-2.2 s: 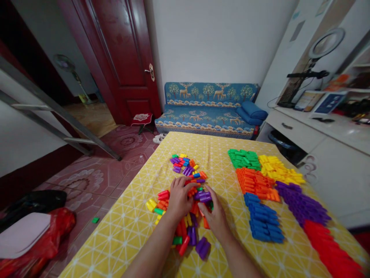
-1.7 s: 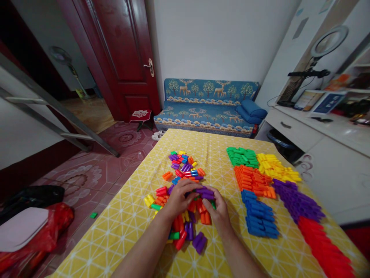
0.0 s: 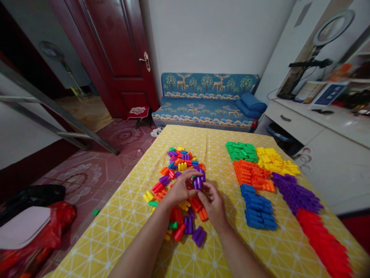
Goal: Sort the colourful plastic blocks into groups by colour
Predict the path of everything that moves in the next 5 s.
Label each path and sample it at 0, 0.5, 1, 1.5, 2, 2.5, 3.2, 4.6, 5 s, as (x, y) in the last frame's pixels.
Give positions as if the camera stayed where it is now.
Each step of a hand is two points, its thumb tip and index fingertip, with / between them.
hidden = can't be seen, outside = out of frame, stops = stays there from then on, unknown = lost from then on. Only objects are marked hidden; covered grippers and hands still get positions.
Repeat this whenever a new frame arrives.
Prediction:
purple plastic block: (199, 181) (205, 184) (198, 202) (222, 188) (249, 172) (288, 172) (285, 176) hidden hidden
left hand: (201, 193)/(203, 176) (200, 187)/(199, 180) (194, 177)/(195, 171) (201, 190)/(202, 178) (197, 184)/(198, 177) (197, 184)/(200, 181) (193, 180)/(192, 181) (184, 180)/(190, 172) (196, 183)/(197, 179)
right hand: (199, 192)/(201, 185) (203, 190)/(204, 186) (200, 197)/(200, 196) (199, 196)/(197, 184) (245, 175)/(248, 167) (283, 174)/(282, 172) (210, 183)/(202, 166) (196, 191)/(196, 175) (201, 184)/(199, 182)

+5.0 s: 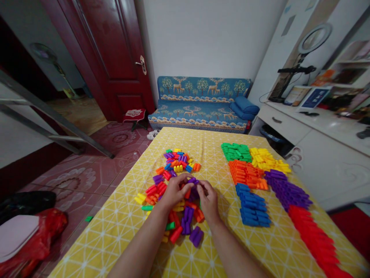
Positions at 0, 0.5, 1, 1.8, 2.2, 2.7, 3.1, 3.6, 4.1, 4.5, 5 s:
orange plastic block: hidden (182, 184) (187, 186) (193, 185) (197, 185) (249, 163) (247, 163) hidden hidden hidden hidden
purple plastic block: hidden hidden hidden hidden hidden hidden hidden (197, 187) (202, 185) (205, 184) (201, 180)
left hand: (193, 184)/(194, 180) (183, 174)/(184, 173) (190, 180)/(192, 179) (192, 185)/(196, 179) (193, 187)/(197, 186) (193, 187)/(197, 185) (193, 186)/(196, 186) (178, 176)/(183, 173) (189, 190)/(196, 180) (190, 186)/(194, 179) (192, 182)/(194, 175)
right hand: (198, 185)/(195, 183) (194, 189)/(194, 180) (195, 188)/(193, 184) (192, 190)/(196, 180) (196, 189)/(197, 178) (250, 160)/(253, 158) (249, 161)/(247, 160) (201, 197)/(194, 180) (198, 186)/(196, 178) (200, 184)/(202, 176) (199, 185)/(203, 175)

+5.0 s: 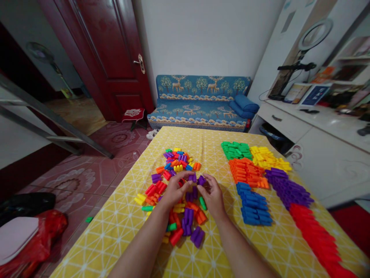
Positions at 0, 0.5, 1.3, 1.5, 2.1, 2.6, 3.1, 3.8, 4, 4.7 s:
purple plastic block: (201, 180) (210, 181) (281, 174) hidden hidden hidden hidden hidden hidden hidden
purple plastic block: (192, 178) (189, 183) (190, 181) (190, 181) (197, 184) (200, 186) (197, 186) hidden hidden hidden
left hand: (192, 182)/(194, 174) (191, 179)/(189, 182) (191, 179)/(189, 181) (191, 179)/(189, 181) (186, 175)/(188, 174) (184, 152)/(174, 147) (188, 173)/(195, 169) (198, 219)/(198, 195) (192, 184)/(191, 184) (181, 176)/(182, 169)
right hand: (199, 185)/(203, 174) (209, 185)/(210, 177) (284, 175)/(282, 172) (282, 170)/(281, 167) (195, 188)/(197, 175) (199, 186)/(201, 177) (202, 182)/(207, 172) (202, 183)/(204, 174) (197, 185)/(199, 175) (189, 194)/(186, 181)

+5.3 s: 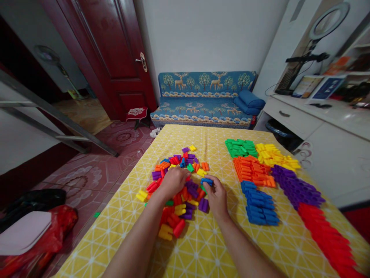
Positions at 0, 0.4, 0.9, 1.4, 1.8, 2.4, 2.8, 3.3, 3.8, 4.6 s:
blue plastic block: (207, 182) (194, 177) hidden hidden hidden hidden hidden hidden hidden hidden
red plastic block: (175, 161) (178, 160) (197, 180) (197, 182) (197, 184) (206, 187) (335, 238) (323, 215) (314, 212) hidden
left hand: (188, 175)/(190, 179) (175, 164)/(181, 156) (198, 181)/(196, 175) (197, 181)/(197, 178) (192, 182)/(199, 180) (195, 183)/(199, 180) (197, 183)/(199, 182) (196, 184)/(199, 183) (197, 183)/(199, 183) (190, 177)/(193, 173)
right hand: (204, 183)/(204, 177) (201, 183)/(200, 176) (201, 185)/(200, 174) (201, 185)/(199, 178) (196, 189)/(198, 177) (204, 191)/(206, 180) (329, 239)/(329, 221) (326, 220)/(315, 204) (319, 217)/(310, 202) (200, 177)/(195, 165)

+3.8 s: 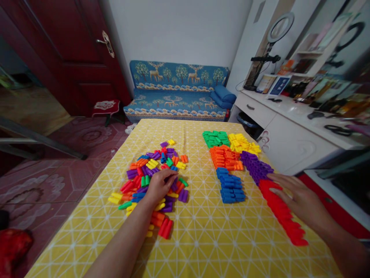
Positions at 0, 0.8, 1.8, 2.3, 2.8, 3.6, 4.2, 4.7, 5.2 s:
yellow plastic block: (182, 165) (180, 166) (174, 174) (177, 172) (174, 171) (175, 175) (177, 175) (233, 138) (255, 145)
left hand: (176, 176)/(179, 175) (169, 170)/(172, 166) (168, 178)/(177, 169) (171, 175)/(177, 167) (174, 173)/(174, 168) (174, 173)/(176, 172) (175, 173)/(176, 172) (172, 171)/(174, 172) (172, 171)/(174, 173)
right hand: (273, 188)/(268, 178) (181, 170)/(175, 158) (179, 178)/(174, 174) (180, 174)/(179, 169) (177, 176)/(175, 169) (175, 178)/(175, 170) (175, 178)/(175, 170) (232, 143)/(236, 137) (255, 146)/(255, 144)

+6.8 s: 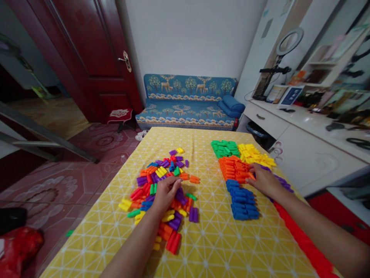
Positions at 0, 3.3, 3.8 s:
left hand: (180, 180)/(182, 183) (174, 179)/(178, 177) (179, 183)/(181, 175)

